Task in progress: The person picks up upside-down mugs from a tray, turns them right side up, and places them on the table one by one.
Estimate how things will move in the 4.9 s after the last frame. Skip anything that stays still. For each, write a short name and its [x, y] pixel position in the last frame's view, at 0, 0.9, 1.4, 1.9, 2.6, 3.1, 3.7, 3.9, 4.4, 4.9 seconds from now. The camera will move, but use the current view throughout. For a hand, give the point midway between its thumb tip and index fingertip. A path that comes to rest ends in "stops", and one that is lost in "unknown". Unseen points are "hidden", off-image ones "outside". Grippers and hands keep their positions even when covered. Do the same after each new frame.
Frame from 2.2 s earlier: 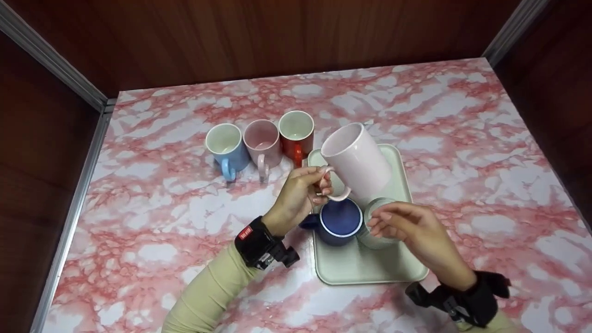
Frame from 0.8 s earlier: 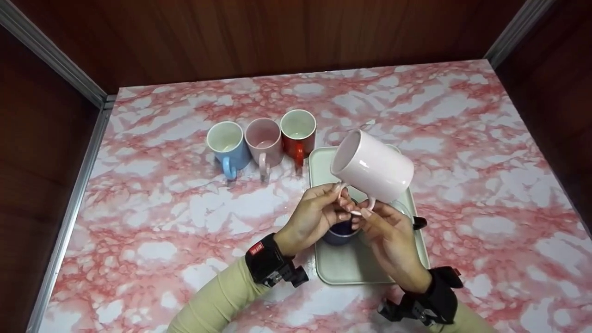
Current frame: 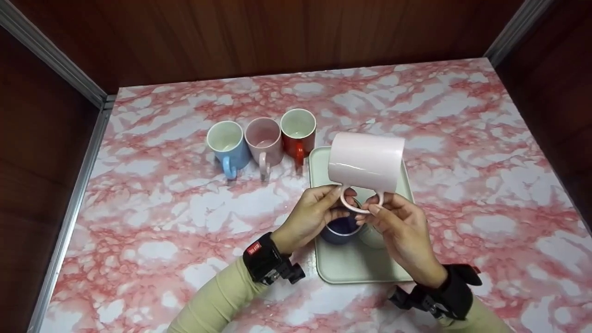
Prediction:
pale pink mug: [366, 162] [356, 144] [355, 125] [346, 113] [338, 112] [335, 117] [333, 118] stops
left hand: [353, 189] [346, 187] [325, 183] [313, 181] [308, 182] [303, 183] [300, 186] stops
right hand: [375, 202] [381, 178] [377, 148] [363, 126] [352, 121] [348, 128] [341, 134] [341, 136] [339, 142] [339, 142]

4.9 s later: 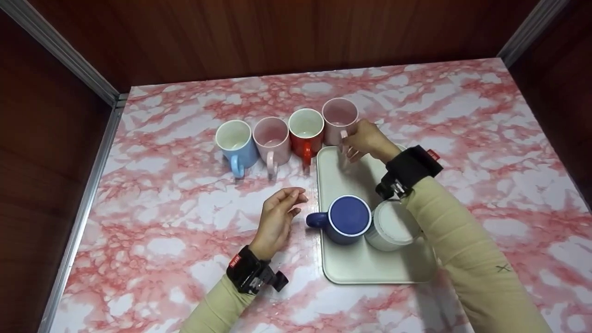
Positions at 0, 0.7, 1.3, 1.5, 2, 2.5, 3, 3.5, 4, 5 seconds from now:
white ribbed mug with black handle: [391, 227] [391, 227] [391, 227] [391, 227] [391, 227] [391, 227] [391, 227] [391, 227] [395, 226] [411, 194]
left hand: [306, 188] [305, 193] [295, 198] [291, 199] [284, 201] [284, 202] [290, 204] [297, 206] stops
right hand: [347, 142] [366, 134] [396, 142] [405, 149] [418, 173] [427, 211] [425, 228] [423, 225] [424, 225] [448, 203]

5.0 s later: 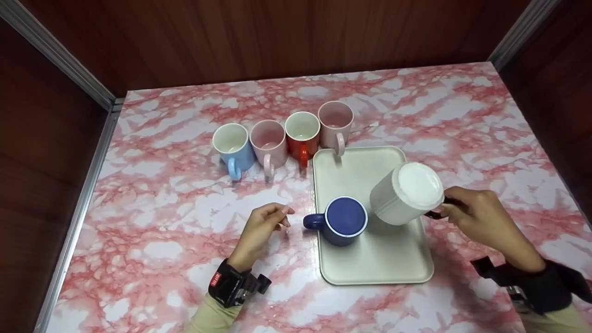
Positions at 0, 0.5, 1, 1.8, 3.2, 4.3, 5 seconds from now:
white ribbed mug with black handle: [406, 193] [392, 177] [373, 168] [354, 169] [349, 167] [339, 148] [357, 124]
left hand: [296, 208] [316, 211] [337, 213] [348, 204] [349, 198] [344, 174] [366, 146]
right hand: [442, 203] [422, 196] [398, 195] [373, 198] [362, 196] [401, 183] [413, 182]

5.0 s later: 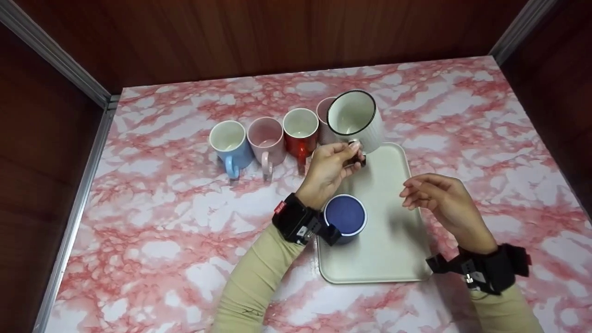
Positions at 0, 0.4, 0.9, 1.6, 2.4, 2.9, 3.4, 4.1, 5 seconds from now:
white ribbed mug with black handle: [356, 121] [363, 113] [371, 108] [374, 110] stops
left hand: [365, 144] [374, 131] [386, 124] [391, 123] [390, 126] [386, 126] [382, 124] [381, 129] [394, 124]
right hand: [413, 180] [414, 180] [414, 180] [420, 180] [426, 180] stops

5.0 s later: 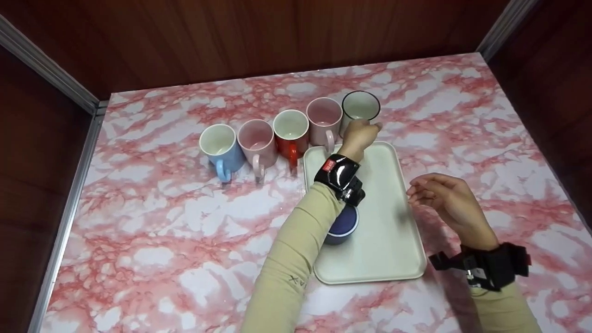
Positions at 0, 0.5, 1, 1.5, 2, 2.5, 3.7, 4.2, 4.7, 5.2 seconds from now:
dark blue mug: [342, 224] [342, 224] [342, 224] [342, 224] [342, 224] [342, 224] [335, 224] [338, 223] [339, 213] [341, 204]
left hand: [384, 124] [377, 130] [371, 137] [344, 154] [322, 178] [317, 214] [318, 219] [322, 219] [324, 212] [323, 207]
right hand: [419, 179] [419, 179] [412, 184] [420, 188] [428, 193] [427, 195] [418, 199] [414, 202] [406, 205] [385, 223]

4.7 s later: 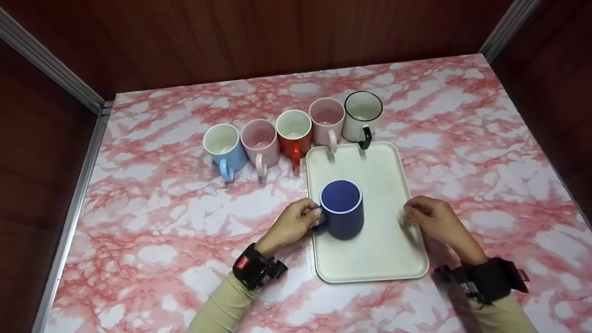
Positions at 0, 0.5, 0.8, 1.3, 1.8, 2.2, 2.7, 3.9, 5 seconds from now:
dark blue mug: [341, 209] [342, 200] [347, 196] [354, 193] [360, 190] [368, 190] [372, 192] [365, 190] [409, 158]
left hand: [326, 211] [326, 206] [328, 204] [332, 202] [335, 203] [345, 202] [348, 207] [352, 215] [312, 197]
right hand: [408, 205] [387, 223] [369, 232] [351, 235] [350, 225] [359, 220] [365, 223] [374, 225] [417, 190]

